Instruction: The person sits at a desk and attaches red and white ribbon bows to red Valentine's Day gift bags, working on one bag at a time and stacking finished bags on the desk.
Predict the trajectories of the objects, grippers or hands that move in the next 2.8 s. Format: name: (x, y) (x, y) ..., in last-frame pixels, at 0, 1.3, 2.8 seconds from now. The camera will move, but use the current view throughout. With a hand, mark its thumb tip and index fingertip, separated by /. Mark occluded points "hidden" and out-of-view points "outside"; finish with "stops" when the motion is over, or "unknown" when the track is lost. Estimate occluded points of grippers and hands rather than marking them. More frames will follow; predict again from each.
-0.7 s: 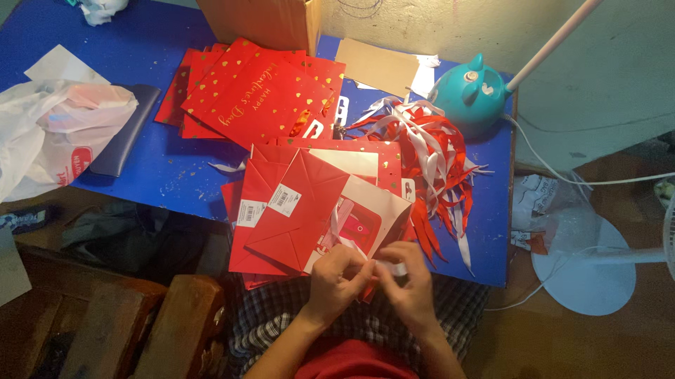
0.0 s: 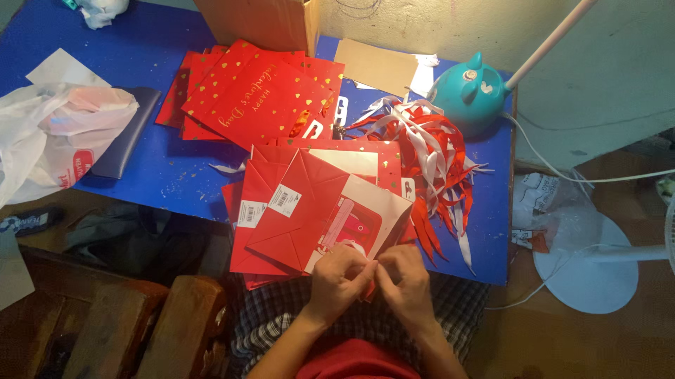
red gift bag with white top and barcode sticker: (325, 220) (325, 221) (306, 207)
left hand: (374, 263)/(363, 266) (367, 264)/(367, 256) (374, 224)/(369, 207)
right hand: (378, 266)/(382, 261) (380, 270)/(382, 264) (404, 191)/(408, 169)

